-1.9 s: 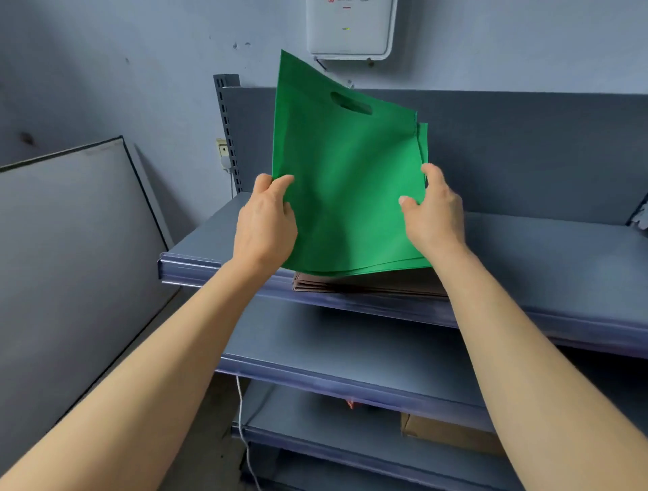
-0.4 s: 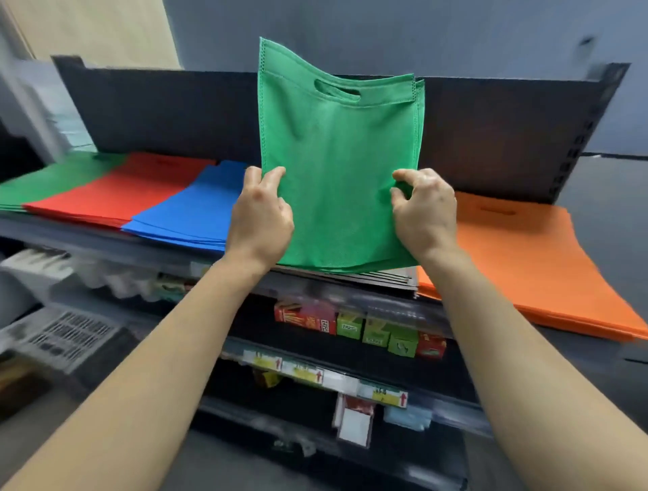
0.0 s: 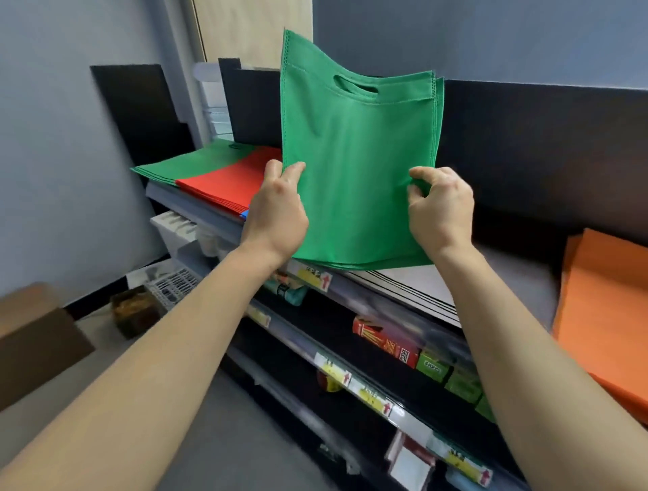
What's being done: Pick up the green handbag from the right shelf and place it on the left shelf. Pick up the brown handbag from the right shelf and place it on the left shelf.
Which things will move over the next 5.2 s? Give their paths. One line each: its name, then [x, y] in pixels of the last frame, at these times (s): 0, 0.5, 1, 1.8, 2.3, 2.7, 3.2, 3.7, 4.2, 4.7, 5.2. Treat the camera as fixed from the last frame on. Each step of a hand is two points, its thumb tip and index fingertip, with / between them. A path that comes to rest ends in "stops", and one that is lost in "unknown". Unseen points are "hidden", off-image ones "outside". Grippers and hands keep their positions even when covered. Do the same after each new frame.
green fabric bags: [359, 167] [237, 157] [193, 156] [224, 160] [226, 175] [218, 159] stops
left hand: [288, 191]/[296, 154] [145, 166]/[148, 138] [103, 150]/[113, 132] [154, 138]/[163, 127] [164, 151]/[171, 144] [199, 131]/[210, 122] [279, 200]/[308, 191] unknown
right hand: [416, 181]/[416, 164] [258, 161]/[255, 150] [194, 150]/[193, 147] [204, 143]/[213, 142] [201, 146]/[205, 152] [213, 135]/[228, 137] [316, 250]/[356, 254] unknown

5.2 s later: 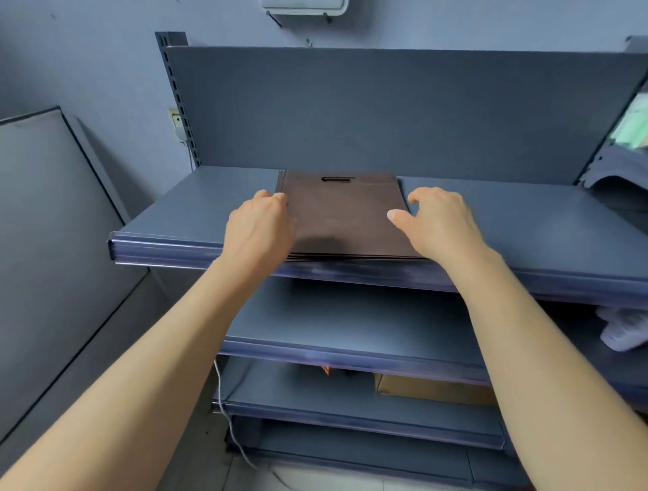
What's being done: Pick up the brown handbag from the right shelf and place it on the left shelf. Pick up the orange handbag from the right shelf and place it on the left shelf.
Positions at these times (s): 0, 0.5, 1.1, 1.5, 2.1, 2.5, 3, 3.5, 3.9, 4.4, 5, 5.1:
brown fabric bags: [342, 215] [342, 220] [338, 214] [231, 238] hidden hidden hidden hidden hidden hidden hidden hidden
left hand: [282, 216]/[277, 209] [305, 219]/[277, 207] [283, 201]/[301, 191] [131, 265]/[152, 211] unknown
right hand: [394, 206]/[412, 203] [376, 214]/[409, 212] [383, 206]/[379, 193] [297, 218]/[280, 233] unknown

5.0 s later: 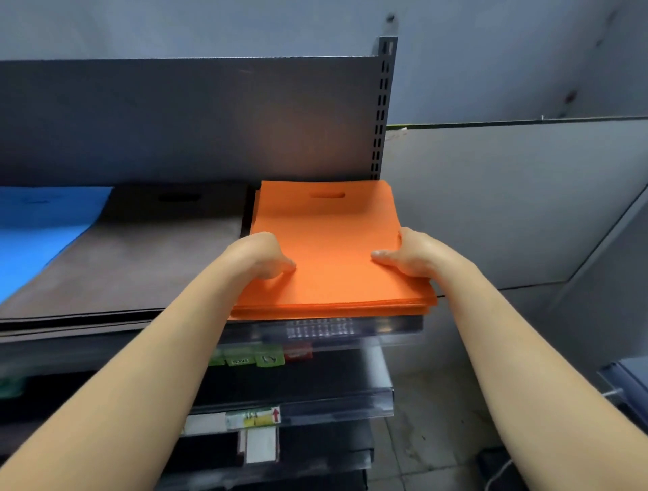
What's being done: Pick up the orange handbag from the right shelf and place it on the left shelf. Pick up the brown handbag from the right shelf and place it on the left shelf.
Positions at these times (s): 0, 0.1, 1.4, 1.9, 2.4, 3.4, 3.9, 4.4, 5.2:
stack of orange bags: [332, 246] [332, 245] [334, 159] [331, 140] [326, 126] [342, 219] [339, 246] [339, 242] [352, 242]
left hand: [294, 261]/[270, 259] [298, 259]/[272, 258] [271, 190]/[239, 133] [264, 169]/[234, 119] [259, 177]/[224, 85] [274, 208]/[288, 191] [274, 242]/[281, 245] [282, 245]/[282, 245] [152, 239]/[145, 219]
right hand: [369, 249]/[392, 239] [369, 250]/[396, 243] [384, 169]/[411, 143] [383, 140]/[419, 108] [398, 163]/[459, 82] [407, 200]/[410, 178] [389, 238]/[400, 228] [384, 239]/[396, 231] [235, 214]/[250, 199]

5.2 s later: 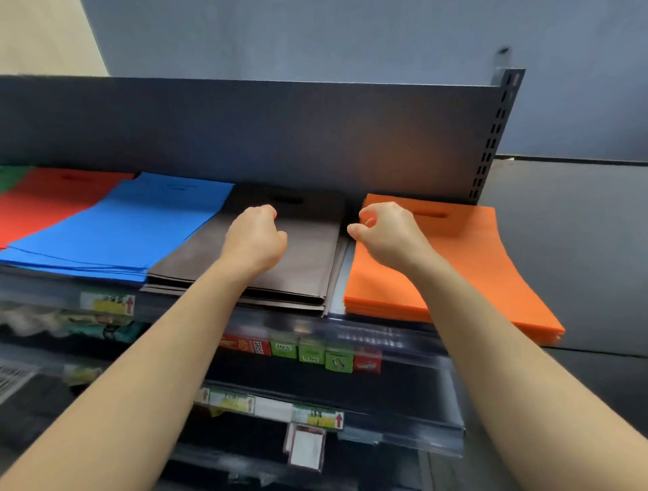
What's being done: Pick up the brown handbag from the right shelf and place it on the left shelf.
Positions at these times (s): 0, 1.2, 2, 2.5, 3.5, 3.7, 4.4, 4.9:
brown fabric bags: [278, 248] [232, 231] [253, 231] [232, 158] [233, 151] [237, 152] [252, 240] [262, 236]
left hand: [276, 231]/[270, 213] [229, 239]/[209, 246] [234, 216]/[224, 212] [216, 175]/[198, 157] [203, 172]/[192, 162] [204, 175]/[194, 164] [219, 228]/[205, 228] [239, 234]/[221, 237]
right hand: [351, 220]/[361, 208] [309, 232]/[327, 225] [329, 216]/[345, 212] [308, 165]/[342, 142] [322, 184]/[345, 144] [320, 192]/[345, 151] [321, 237]/[329, 235] [338, 242]/[328, 238]

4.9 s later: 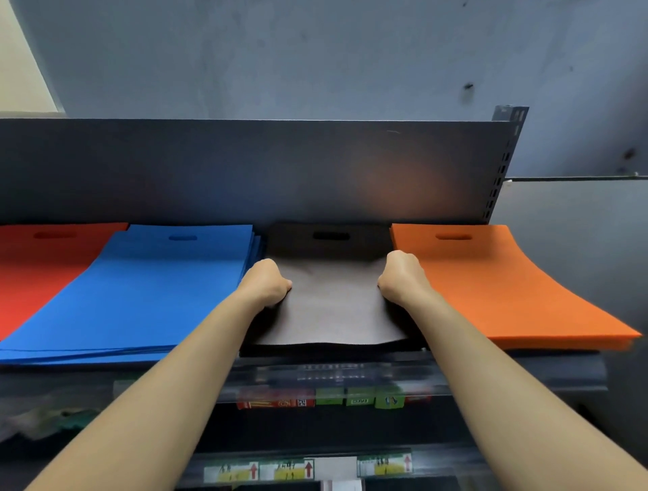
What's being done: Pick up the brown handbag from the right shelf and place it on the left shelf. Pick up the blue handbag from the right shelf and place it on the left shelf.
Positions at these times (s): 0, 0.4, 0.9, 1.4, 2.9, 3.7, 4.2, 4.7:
stack of blue bags: [142, 291] [142, 291] [142, 291] [142, 291] [136, 286] [171, 292] [119, 196] [123, 198]
left hand: [285, 281]/[274, 288] [282, 279]/[270, 278] [207, 244]/[200, 226] [104, 302]/[79, 297] [100, 295]/[66, 305] [135, 286]/[133, 291] [85, 224]/[58, 200] [71, 196]/[56, 177]
right hand: [395, 277]/[390, 276] [399, 273]/[393, 268] [264, 246]/[277, 232] [188, 286]/[222, 275] [195, 271]/[223, 268] [221, 274]/[242, 274] [180, 195]/[226, 177] [184, 193]/[211, 165]

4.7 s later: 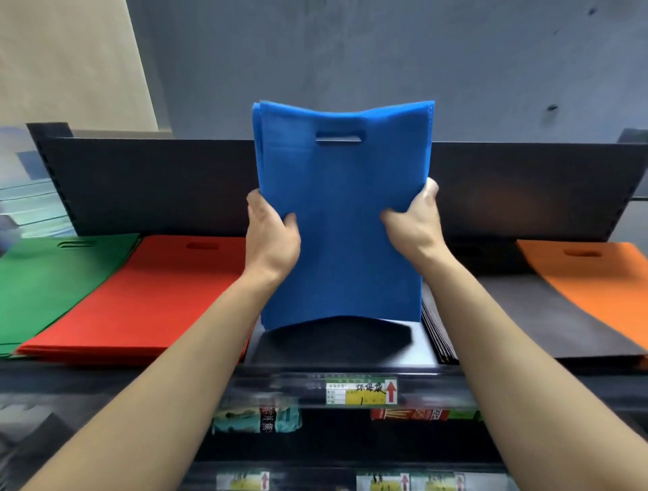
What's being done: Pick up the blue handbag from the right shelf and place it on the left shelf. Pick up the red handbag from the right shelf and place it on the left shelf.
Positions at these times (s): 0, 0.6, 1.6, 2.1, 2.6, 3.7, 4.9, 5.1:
stack of blue bags: [342, 215] [346, 205] [340, 305] [338, 300] [320, 301] stops
stack of red bags: [157, 296] [157, 296] [157, 296] [157, 296] [157, 296] [194, 296] [216, 299] [206, 241]
left hand: [288, 211]/[271, 194] [283, 218]/[271, 201] [290, 293]/[280, 296] [291, 296]/[281, 286] [236, 261]/[233, 243] [133, 312]/[103, 318] [142, 301]/[145, 299] [132, 258]/[117, 235]
right hand: [387, 210]/[406, 185] [405, 235]/[436, 181] [401, 292]/[403, 290] [405, 294]/[396, 295] [292, 259]/[304, 254] [217, 299]/[227, 306] [227, 276]/[247, 271] [220, 244]/[243, 223]

